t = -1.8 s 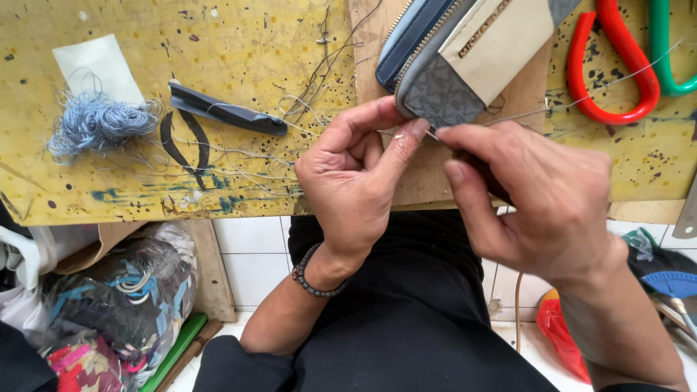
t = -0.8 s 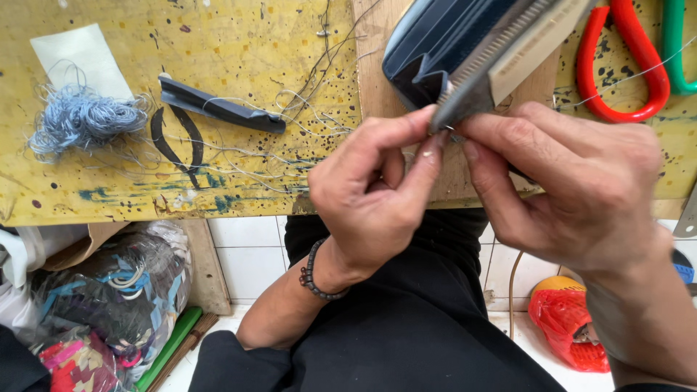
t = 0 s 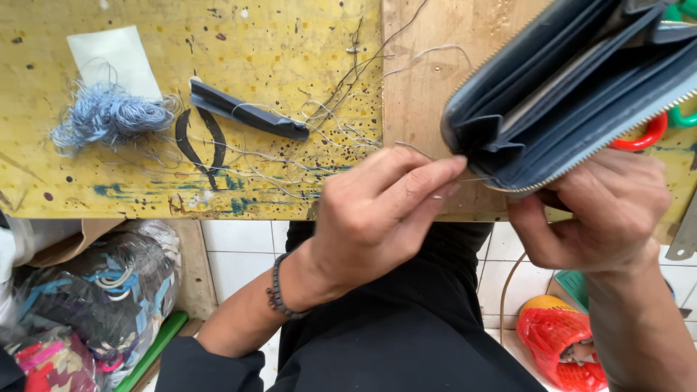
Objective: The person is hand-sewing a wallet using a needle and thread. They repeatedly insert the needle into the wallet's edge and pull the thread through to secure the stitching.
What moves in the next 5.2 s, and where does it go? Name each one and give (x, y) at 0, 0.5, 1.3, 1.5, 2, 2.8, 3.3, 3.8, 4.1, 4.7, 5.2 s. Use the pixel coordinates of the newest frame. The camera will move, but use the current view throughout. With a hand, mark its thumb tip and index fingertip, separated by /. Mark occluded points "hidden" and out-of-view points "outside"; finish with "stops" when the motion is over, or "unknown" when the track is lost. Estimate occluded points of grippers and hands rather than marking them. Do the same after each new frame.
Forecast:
blue-grey zip wallet with cream panel: (566, 93) (566, 106) (542, 74) (510, 74) (505, 77) (503, 65) (505, 71) (502, 62) (505, 66) (507, 68) (499, 73)
wooden-handled sewing needle (awl): (550, 199) (540, 189) (523, 171) (519, 167) (529, 198) hidden hidden (497, 152) (501, 156) (501, 152) (508, 175)
strand of pale sewing thread: (436, 49) (435, 50) (600, 119) (568, 134) (568, 132) (569, 131) (555, 123) (609, 105) (597, 109) (598, 113) (580, 112)
left hand: (452, 178)/(458, 160) (465, 187)/(494, 177) (472, 168)/(467, 149) (444, 145)/(439, 138) (444, 146)/(434, 142) (436, 141)/(433, 128) (426, 133)/(385, 180) (388, 128)/(396, 123) (424, 134)/(421, 122) (429, 137)/(421, 130) (443, 140)/(426, 129)
right hand: (533, 178)/(557, 207) (539, 186)/(546, 195) (499, 163)/(494, 163) (538, 170)/(534, 168) (466, 194)/(506, 174) (466, 179)/(468, 145) outside (461, 126)/(471, 129) (468, 127)/(482, 114) (471, 122)/(475, 129) (495, 167)/(483, 147)

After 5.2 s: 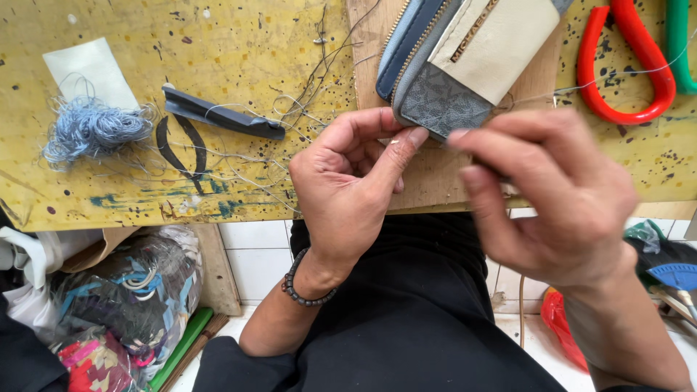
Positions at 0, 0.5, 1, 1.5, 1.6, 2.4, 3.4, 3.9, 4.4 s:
wooden-handled sewing needle (awl): (485, 166) (455, 145) (455, 150) (454, 142) (466, 141) (453, 145) (464, 145) (495, 178) (477, 183)
strand of pale sewing thread: (561, 91) (558, 89) (563, 90) (560, 90) (560, 89) (556, 89) (555, 94) (545, 95) (544, 95)
left hand: (418, 132)/(400, 122) (409, 137)/(407, 123) (412, 139)/(405, 125) (414, 141)/(409, 127) (411, 133)/(408, 122) (414, 142)/(407, 131) (419, 145)/(405, 121) (391, 111)/(388, 102) (396, 117)/(393, 113)
right hand: (470, 158)/(457, 137) (432, 122)/(447, 130) (442, 133)/(443, 121) (443, 117)/(459, 122) (455, 118)/(461, 123) (439, 117)/(452, 123) (436, 124)/(442, 126) (458, 158)/(469, 165) (431, 174)/(437, 171)

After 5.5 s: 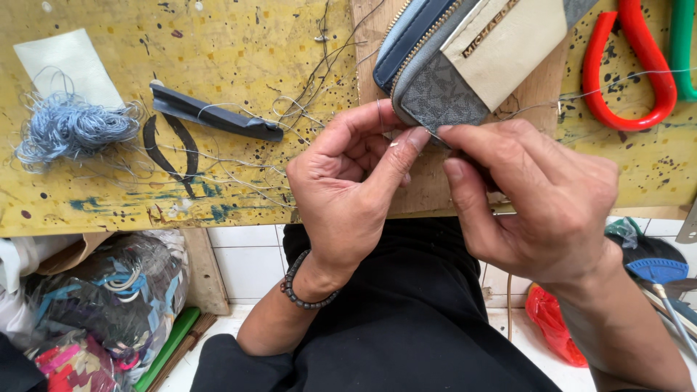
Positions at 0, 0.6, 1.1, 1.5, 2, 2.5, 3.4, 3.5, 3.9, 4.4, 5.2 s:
blue-grey zip wallet with cream panel: (474, 52) (478, 52) (534, 71) (565, 89) (572, 88) (548, 82) (470, 49) (475, 50) (488, 56) (486, 53) (479, 52)
wooden-handled sewing needle (awl): (457, 152) (447, 143) (507, 198) hidden hidden hidden (507, 180) (501, 166) (548, 158) (533, 158) (505, 208)
strand of pale sewing thread: (555, 102) (562, 97) (402, 28) (425, 14) (423, 9) (424, 14) (561, 102) (582, 98) (480, 151) (462, 138) (527, 124)
left hand: (419, 133)/(402, 107) (425, 140)/(408, 118) (443, 158)/(453, 143) (458, 188)/(418, 204) (457, 214)/(456, 194) (436, 171)/(444, 157) (398, 114)/(395, 102) (406, 117)/(403, 110) (440, 131)/(427, 117) (431, 129)/(433, 122) (415, 137)/(407, 140)
right hand: (455, 153)/(448, 132) (461, 132)/(452, 132) (506, 157)/(494, 185) (514, 179)/(550, 226) (517, 180)/(536, 208) (499, 171)/(498, 179) (468, 152)/(474, 143) (431, 148)/(477, 105) (526, 169)/(513, 159) (521, 172)/(482, 152) (473, 225)/(451, 154)

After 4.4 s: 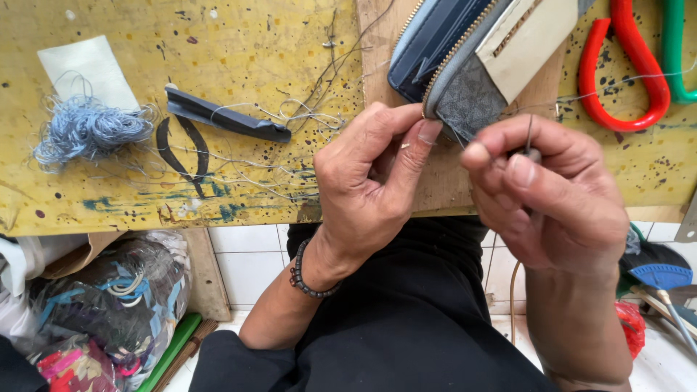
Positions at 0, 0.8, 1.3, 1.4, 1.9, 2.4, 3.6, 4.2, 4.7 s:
blue-grey zip wallet with cream panel: (481, 57) (475, 56) (471, 57) (471, 57) (477, 46) (508, 28) (450, 45) (437, 159) (504, 165)
wooden-handled sewing needle (awl): (527, 155) (502, 202) (527, 186) (532, 183) (482, 143) hidden (562, 221) (590, 169) (502, 237)
strand of pale sewing thread: (460, 136) (520, 123) (516, 118) (468, 136) (579, 89) hidden (328, 131) (490, 163) hidden
left hand: (430, 128)/(432, 121) (415, 135)/(407, 138) (281, 118)/(308, 157) (293, 115)/(319, 140) (405, 125)/(401, 114) (493, 195)/(509, 165) (448, 206)/(463, 165) (421, 203)/(421, 159) (430, 197)/(434, 169)
right hand: (516, 167)/(479, 150) (471, 219)/(450, 152) (596, 138)/(611, 107) (500, 132)/(518, 104) (437, 116)/(448, 117) (518, 156)/(517, 161) (524, 200)/(520, 197) (549, 149)/(538, 139) (488, 237)/(500, 180)

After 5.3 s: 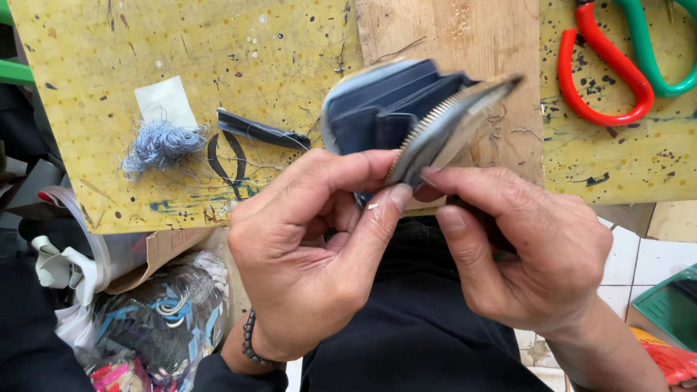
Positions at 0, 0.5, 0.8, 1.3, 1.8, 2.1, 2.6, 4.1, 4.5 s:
blue-grey zip wallet with cream panel: (419, 125) (429, 125) (463, 135) (495, 159) (514, 179) (496, 185) (493, 185) (555, 158) (522, 136)
wooden-handled sewing needle (awl): (457, 203) (448, 200) (489, 230) (548, 273) hidden hidden hidden hidden hidden
strand of pale sewing thread: hidden hidden hidden (408, 233) (391, 237) (378, 237) (366, 238) (402, 211) (365, 139)
left hand: (403, 185)/(394, 159) (411, 193)/(398, 165) (460, 234)/(461, 200) (484, 276)/(500, 234) (477, 301)/(457, 256) (455, 293)/(460, 269) (425, 296)/(453, 273) (498, 251)/(515, 243) (471, 232)/(485, 215)
right hand: (448, 206)/(435, 181) (449, 206)/(434, 186) (506, 225)/(491, 217) (521, 251)/(526, 231) (558, 264)/(570, 271) (547, 274)/(566, 277) (548, 273)/(560, 291) (574, 240)/(598, 293) (558, 225)/(569, 233)

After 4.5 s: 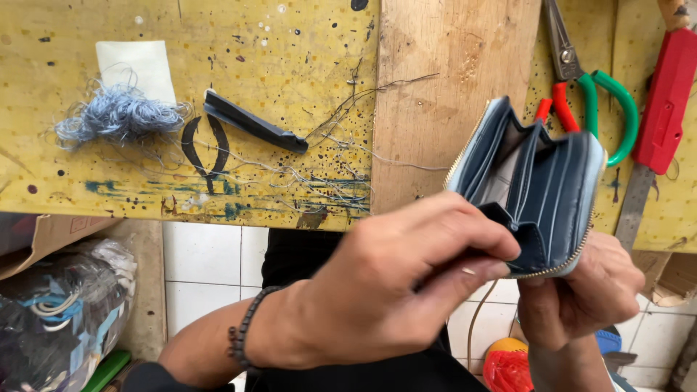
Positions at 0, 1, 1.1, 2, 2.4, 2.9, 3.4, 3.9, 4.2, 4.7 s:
blue-grey zip wallet with cream panel: (525, 185) (526, 196) (519, 194) (513, 197) (528, 209) (527, 207) (524, 201) (446, 115) (452, 126) (455, 129)
wooden-handled sewing needle (awl): hidden hidden hidden hidden hidden hidden hidden (449, 188) (454, 234) (451, 240)
strand of pale sewing thread: (403, 163) (411, 218) (412, 214) (404, 210) (429, 223) (431, 226) (429, 218) (411, 177) (485, 184) (408, 206)
left hand: (501, 269)/(513, 255) (467, 273)/(488, 259) (457, 264)/(480, 249) (458, 287)/(471, 260) (487, 294)/(488, 279) (487, 292)/(489, 281) (479, 292)/(486, 267) (381, 176)/(380, 169) (381, 187)/(377, 175) (391, 184)/(388, 180)
right hand: (531, 262)/(533, 268) (536, 274)/(547, 310) (525, 276)/(552, 299) (495, 266)/(512, 309) (540, 286)/(535, 309) (504, 279)/(515, 306) (507, 262)/(523, 303) (454, 188)/(449, 183) (426, 210)/(425, 210) (416, 226)/(418, 224)

